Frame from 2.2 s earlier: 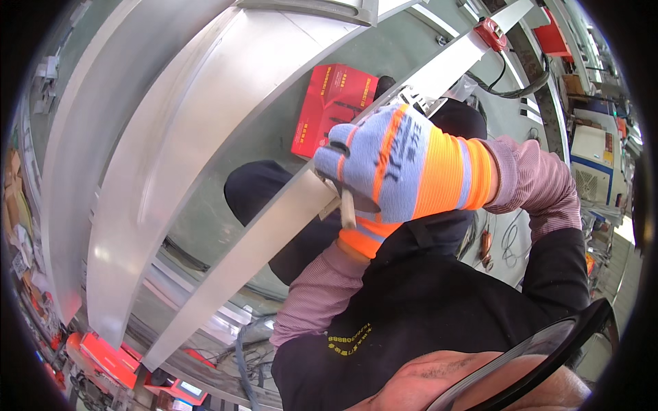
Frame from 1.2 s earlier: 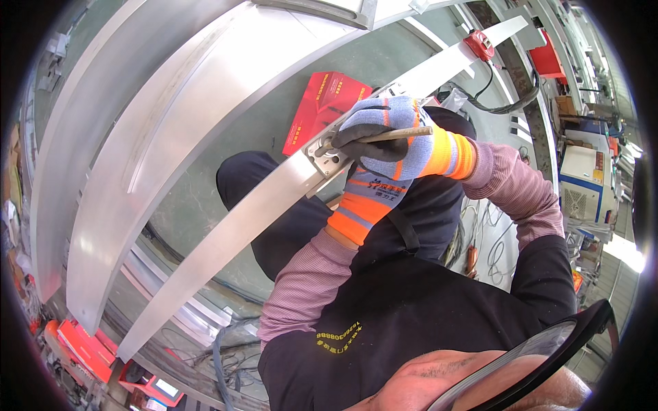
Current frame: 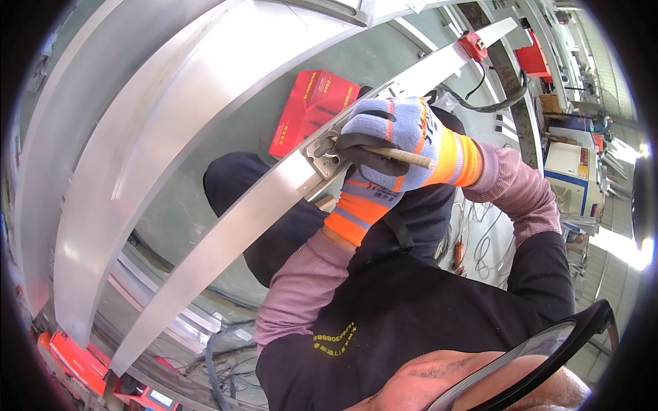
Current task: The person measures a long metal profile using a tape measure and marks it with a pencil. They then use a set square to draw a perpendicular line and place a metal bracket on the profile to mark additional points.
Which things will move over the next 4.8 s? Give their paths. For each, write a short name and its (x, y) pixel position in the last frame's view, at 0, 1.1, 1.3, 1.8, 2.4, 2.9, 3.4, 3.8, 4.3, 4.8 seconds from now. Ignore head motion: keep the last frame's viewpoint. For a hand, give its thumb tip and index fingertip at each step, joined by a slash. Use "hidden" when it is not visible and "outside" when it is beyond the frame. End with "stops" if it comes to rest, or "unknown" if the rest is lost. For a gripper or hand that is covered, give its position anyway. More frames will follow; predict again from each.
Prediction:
wooden pencil: (391, 153) (461, 133) (450, 126) (394, 113) hidden hidden hidden hidden hidden hidden
left hand: (409, 174)/(408, 140) (389, 170)/(393, 135) (366, 201)/(370, 169) (333, 199)/(321, 179) (332, 203)/(320, 184) (332, 204)/(321, 184) (331, 202)/(319, 184) (330, 203)/(319, 182) (358, 214)/(355, 189) unknown
right hand: (357, 164)/(345, 140) (452, 117)/(464, 100) (439, 124)/(448, 106) (387, 137)/(384, 126) (323, 147)/(320, 137) (326, 148)/(323, 140) (323, 145)/(320, 135) (326, 144)/(321, 134) (323, 137)/(323, 128) (329, 135)/(320, 123)

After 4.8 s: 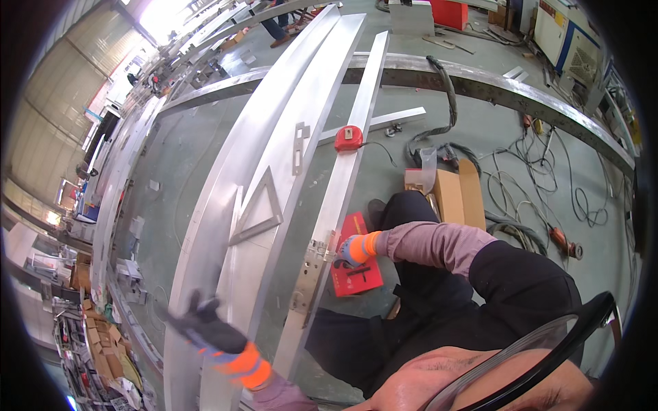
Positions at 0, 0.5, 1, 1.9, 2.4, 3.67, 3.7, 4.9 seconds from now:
metal mortise lock body: (311, 276) (311, 276) (311, 276) (312, 271) (316, 269) (223, 353) (223, 353) (226, 365)
left hand: (191, 319)/(171, 298) (265, 312)/(249, 292) (283, 313)/(271, 296) (324, 297)/(297, 278) (329, 285)/(294, 270) (234, 361)/(213, 353) (233, 363)/(212, 356) (167, 385)/(142, 356)

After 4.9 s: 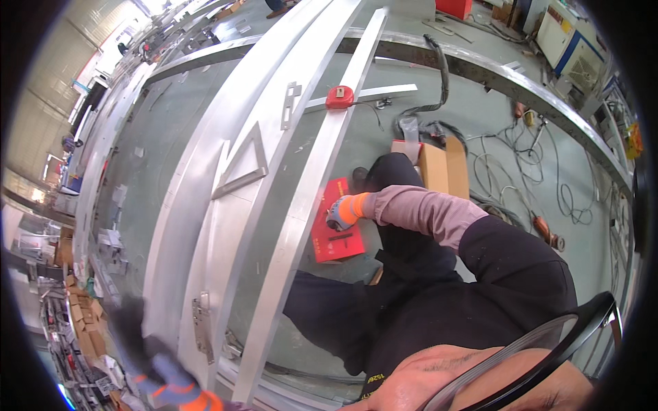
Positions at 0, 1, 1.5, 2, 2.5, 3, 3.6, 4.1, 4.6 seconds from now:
wooden pencil: hidden (337, 229) hidden hidden hidden (356, 242) (357, 163) (356, 98) (358, 232)
red tape measure: (339, 98) (339, 98) (339, 98) (339, 98) (339, 98) (339, 98) (339, 98) (347, 95) (346, 254)
left hand: (137, 339)/(113, 306) (130, 323)/(84, 288) (271, 257)/(251, 234) (305, 218)/(293, 200) (299, 221)/(287, 204) (269, 213)/(258, 199) (238, 217)/(228, 207) (240, 214)/(232, 203) (304, 242)/(317, 217)
right hand: (338, 230)/(332, 226) (349, 245)/(343, 240) (355, 238)/(342, 235) (364, 239)/(354, 237) (354, 268)/(347, 260) (357, 260)/(353, 251) (366, 198)/(362, 187) (353, 99)/(343, 83) (359, 255)/(348, 229)

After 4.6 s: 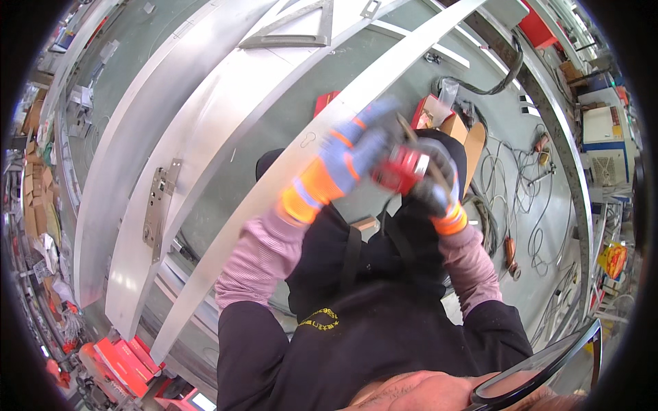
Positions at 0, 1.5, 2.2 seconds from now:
wooden pencil: (422, 151) (385, 107) (381, 121)
red tape measure: (400, 170) (329, 83) (329, 89)
left hand: (369, 131)/(390, 112) (335, 89)/(334, 82) (333, 91)/(336, 85)
right hand: (413, 177)/(409, 143) (365, 104)/(372, 99) (362, 114)/(369, 107)

